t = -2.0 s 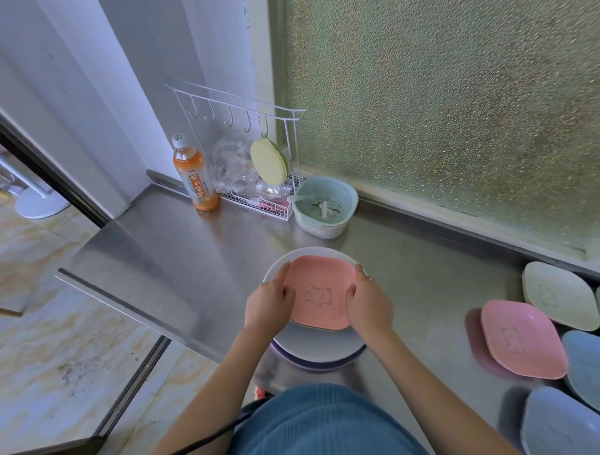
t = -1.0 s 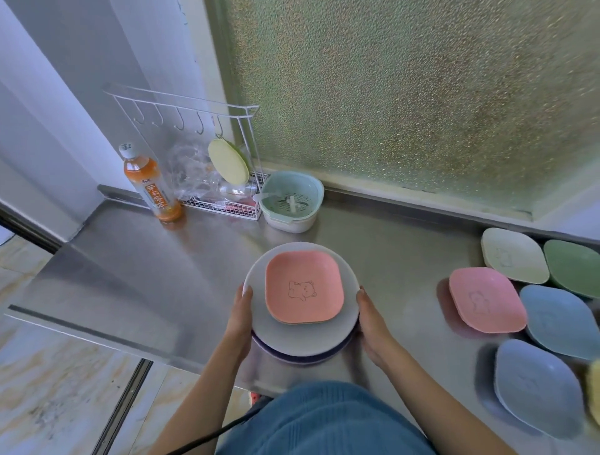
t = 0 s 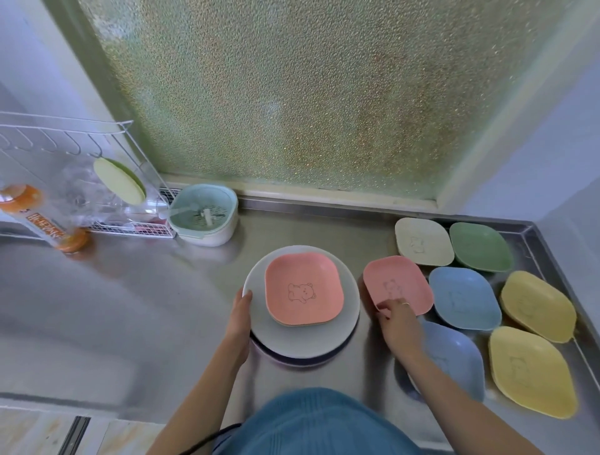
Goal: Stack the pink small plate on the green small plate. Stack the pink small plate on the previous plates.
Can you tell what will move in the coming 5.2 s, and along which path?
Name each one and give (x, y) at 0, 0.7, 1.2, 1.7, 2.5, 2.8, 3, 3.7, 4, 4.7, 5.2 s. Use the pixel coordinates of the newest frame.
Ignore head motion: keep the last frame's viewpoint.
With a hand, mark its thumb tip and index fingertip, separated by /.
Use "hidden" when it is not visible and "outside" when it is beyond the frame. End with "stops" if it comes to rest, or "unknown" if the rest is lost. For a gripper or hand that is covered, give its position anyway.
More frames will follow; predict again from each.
stack of round plates, white on top: (301, 304) (363, 325) (363, 325) (363, 325) (363, 325) (363, 325) (363, 325) (363, 325) (363, 325) (361, 309) (389, 308)
pink small square plate: (304, 288) (329, 313) hidden hidden hidden hidden hidden hidden hidden hidden hidden
pink small square plate: (397, 285) (339, 274) (337, 287) (351, 289) (351, 289) (351, 289) (351, 289) hidden hidden hidden hidden
gray small square plate: (452, 361) (452, 361) (452, 361) (452, 361) (453, 352) (423, 288) (391, 261) (351, 288) (351, 287) (352, 286) (384, 288)
left hand: (250, 291)/(255, 285) (279, 283)/(287, 280) (300, 278)/(290, 276) (317, 281)/(305, 276) (308, 302)/(301, 283) (308, 302)/(301, 284) (308, 302)/(302, 284) (305, 292)/(292, 276) (319, 276)/(313, 257) (300, 291)/(301, 271) (334, 290)/(335, 270)
right hand: (382, 312)/(378, 305) (368, 318)/(357, 310) (362, 324)/(358, 319) (416, 315)/(429, 297) (427, 338)/(428, 343) (433, 304)/(428, 306) (399, 298)/(395, 290) (364, 320)/(356, 318) (376, 302)/(381, 277) (432, 320)/(442, 308) (457, 326)/(450, 326)

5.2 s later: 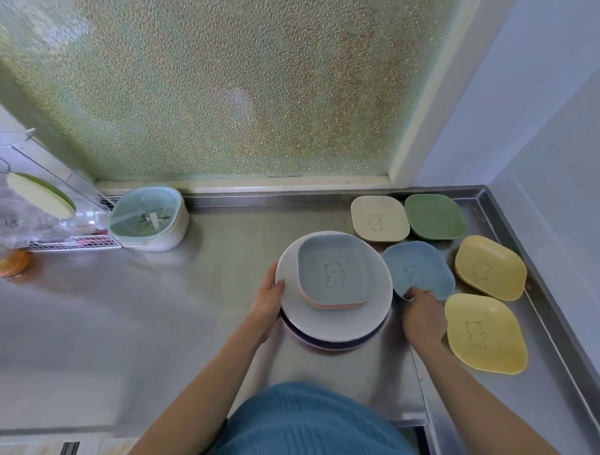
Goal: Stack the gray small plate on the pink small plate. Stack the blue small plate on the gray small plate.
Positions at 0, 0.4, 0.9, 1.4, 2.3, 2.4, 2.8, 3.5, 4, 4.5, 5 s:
stack of round plates, white on top: (334, 290) (334, 291) (334, 291) (334, 291) (334, 291) (334, 291) (340, 289) (350, 290) stops
blue small square plate: (419, 270) (384, 240) (339, 268) (338, 268) (337, 267) (337, 267) (341, 268) hidden hidden hidden hidden
yellow small square plate: (486, 333) (486, 333) (486, 333) (486, 333) (473, 321) (459, 308) (383, 241) (355, 264) (354, 264) (358, 272) (358, 272)
left hand: (283, 279)/(285, 259) (282, 277)/(284, 258) (290, 267)/(291, 251) (299, 269)/(297, 247) (286, 289)/(286, 276) (286, 288)/(287, 276) (294, 281)/(297, 270) (309, 260)/(303, 245) (325, 268)/(324, 237) (314, 251)/(324, 250) (301, 271)/(319, 257)
right hand: (411, 298)/(406, 299) (397, 279)/(394, 275) (369, 299)/(361, 288) (374, 279)/(377, 253) (445, 331)/(444, 310) (444, 327)/(441, 301) (390, 279)/(371, 262) (359, 294)/(354, 274) (392, 275)/(402, 261) (401, 250)/(394, 231) (407, 220)/(399, 221)

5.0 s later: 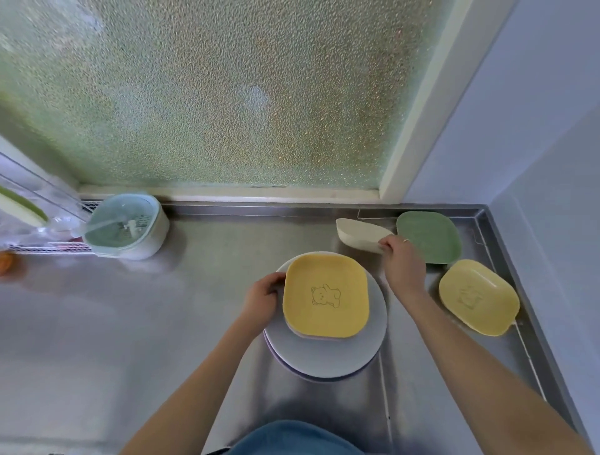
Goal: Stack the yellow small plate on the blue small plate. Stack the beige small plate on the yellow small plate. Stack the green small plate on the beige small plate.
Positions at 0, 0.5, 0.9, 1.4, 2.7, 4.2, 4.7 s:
beige small square plate: (364, 235) (329, 279) (322, 298) (323, 297) (323, 313) hidden hidden
green small square plate: (428, 236) (428, 236) (428, 236) (428, 236) (332, 260) (327, 294) (329, 293)
yellow small square plate: (479, 297) (479, 297) (479, 297) (479, 297) (479, 297) (479, 297) (429, 265)
left hand: (271, 294)/(292, 279) (274, 289)/(293, 276) (283, 261)/(291, 254) (290, 269)/(292, 252) (270, 290)/(272, 272) (293, 265)/(304, 253) (294, 265)/(305, 253)
right hand: (388, 245)/(381, 245) (351, 321)/(341, 313) (346, 309)/(353, 276) (353, 282)/(359, 257) (367, 301)/(358, 298) (439, 300)/(451, 294) (411, 290)/(401, 271)

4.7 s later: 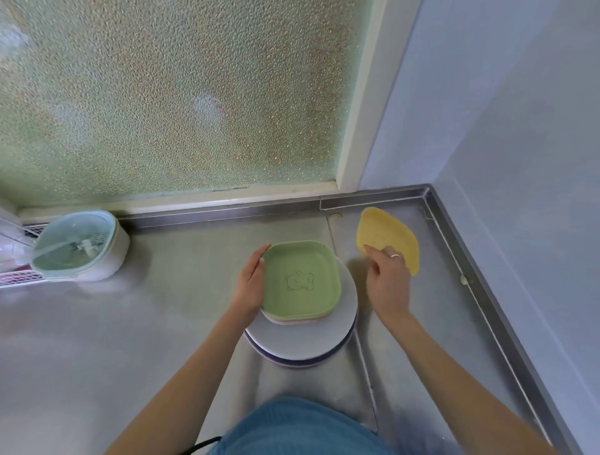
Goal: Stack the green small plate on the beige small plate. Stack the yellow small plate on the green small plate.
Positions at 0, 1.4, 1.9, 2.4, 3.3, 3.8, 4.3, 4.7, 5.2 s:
stack of round plates, white on top: (300, 307) (300, 307) (299, 306) (267, 300) (165, 270) (164, 263) (146, 260) stops
yellow small square plate: (387, 240) (292, 286) (297, 283) (261, 277) (138, 242) (138, 234) (107, 229) stops
left hand: (264, 258)/(274, 245) (259, 263)/(268, 250) (250, 290)/(244, 280) (225, 294)/(220, 286) (120, 262)/(123, 258) (121, 256)/(120, 251) (105, 230)/(113, 224) (131, 264)/(101, 246) (114, 260)/(104, 243)
right hand: (375, 264)/(364, 249) (319, 269)/(326, 244) (356, 283)/(360, 274) (322, 280)/(326, 271) (215, 246)/(225, 241) (214, 241)/(221, 236) (167, 245)/(186, 228) (169, 214)/(183, 204) (162, 236)/(186, 221)

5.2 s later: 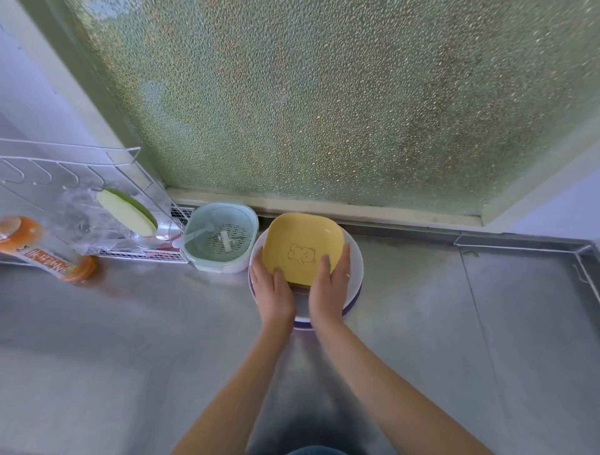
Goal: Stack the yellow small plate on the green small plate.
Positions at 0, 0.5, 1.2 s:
left hand: (275, 267)/(263, 246) (269, 238)/(273, 228) (269, 238)/(276, 223)
right hand: (328, 253)/(346, 240) (334, 268)/(357, 252) (348, 243)/(347, 229)

